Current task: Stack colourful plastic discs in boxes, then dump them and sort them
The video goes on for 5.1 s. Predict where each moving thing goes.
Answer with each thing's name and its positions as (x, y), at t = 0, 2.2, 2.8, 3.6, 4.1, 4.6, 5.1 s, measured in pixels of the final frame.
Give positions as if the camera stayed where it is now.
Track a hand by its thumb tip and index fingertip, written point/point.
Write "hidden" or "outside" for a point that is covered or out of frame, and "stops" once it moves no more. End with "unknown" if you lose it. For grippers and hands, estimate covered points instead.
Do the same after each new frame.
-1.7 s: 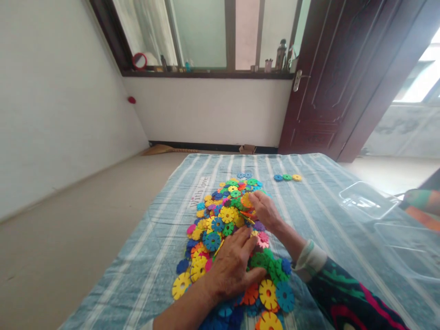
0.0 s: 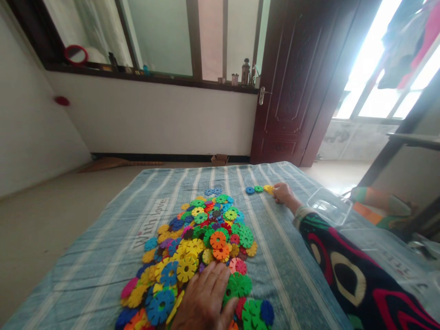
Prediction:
yellow plastic disc: hidden hidden hidden hidden hidden (204, 269) (187, 282)
left hand: (233, 296)/(232, 271) (222, 283)/(222, 267) (181, 258)/(181, 246) (187, 262)/(188, 252) (203, 273)/(199, 244) (191, 285)/(208, 260) (202, 268)/(199, 253)

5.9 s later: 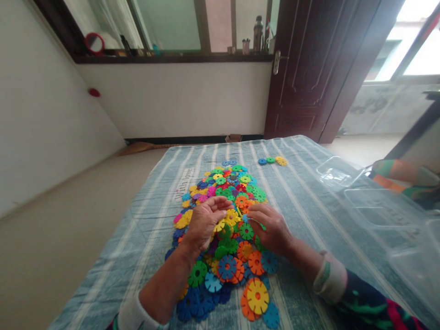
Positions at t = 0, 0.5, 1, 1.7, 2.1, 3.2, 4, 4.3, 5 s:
yellow plastic disc: (220, 225) (238, 217) (281, 168) (282, 161) (282, 161) (282, 161) (282, 161) hidden hidden
yellow plastic disc: hidden hidden hidden hidden hidden hidden (282, 171) (285, 161) (282, 160)
left hand: (230, 213)/(227, 201) (238, 213)/(235, 202) (229, 207)/(227, 203) (228, 209)/(229, 208) (223, 210)/(225, 210) (233, 207)/(232, 214) (229, 208)/(228, 203) (226, 210)/(222, 204) (225, 215)/(220, 206)
right hand: (250, 220)/(244, 219) (243, 217)/(239, 219) (283, 169)/(281, 171) (287, 161)/(285, 163) (288, 172)/(289, 169) (266, 204)/(262, 203) (286, 173)/(282, 174) (289, 163)/(285, 164) (282, 164)/(286, 158)

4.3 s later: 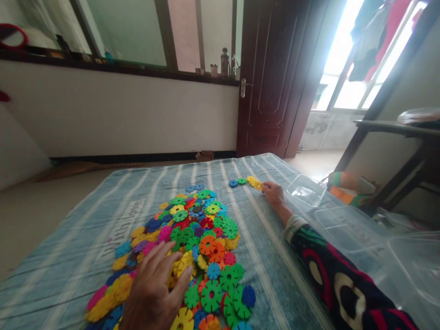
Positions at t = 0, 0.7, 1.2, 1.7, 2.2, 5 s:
left hand: (187, 269)/(182, 258) (186, 276)/(179, 262) (187, 276)/(176, 271) (186, 271)/(177, 287) (180, 268)/(175, 286) unknown
right hand: (263, 187)/(260, 187) (257, 187)/(260, 180) (255, 188)/(258, 180) (256, 191)/(260, 184) (248, 220)/(246, 217) (249, 186)/(255, 180)

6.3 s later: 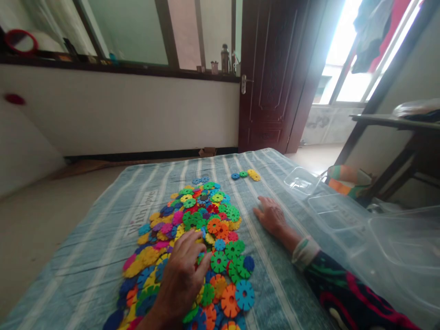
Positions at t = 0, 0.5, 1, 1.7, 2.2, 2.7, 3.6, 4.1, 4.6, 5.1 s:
green plastic disc: hidden hidden hidden (242, 183) hidden hidden (250, 172) stops
green plastic disc: hidden hidden hidden hidden hidden hidden hidden hidden (234, 211) (238, 199)
left hand: (209, 252)/(207, 253) (215, 259)/(214, 255) (212, 259)/(213, 260) (233, 182)/(232, 187) unknown
right hand: (255, 208)/(257, 199) (242, 227)/(241, 226) (239, 232)/(238, 234) (263, 199)/(260, 204) stops

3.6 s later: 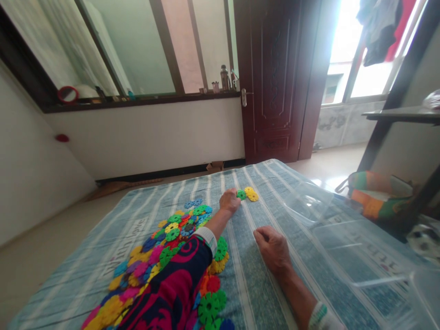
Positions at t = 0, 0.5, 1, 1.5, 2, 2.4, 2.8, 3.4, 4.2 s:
green plastic disc: hidden hidden (222, 249) (228, 232) (242, 195) stops
left hand: (242, 198)/(238, 194) (222, 240)/(221, 237) (215, 260)/(216, 252) (228, 234)/(224, 231) (243, 195)/(240, 193) (243, 192)/(239, 189) (242, 199)/(238, 196) (245, 199)/(247, 195) (256, 204)/(259, 199)

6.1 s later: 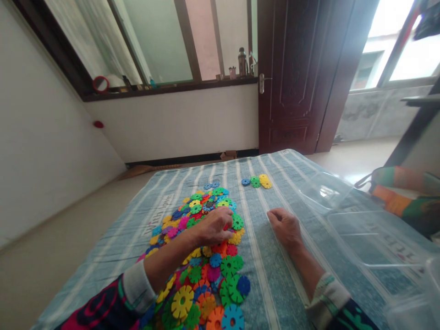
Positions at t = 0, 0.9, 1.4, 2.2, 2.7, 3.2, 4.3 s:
green plastic disc: hidden (241, 205) (257, 181) stops
left hand: (230, 235)/(227, 234) (241, 206)/(243, 209) (259, 183)/(256, 179) (255, 186)/(251, 181) (256, 186)/(253, 183) (255, 186)/(252, 181) (244, 184)/(244, 182)

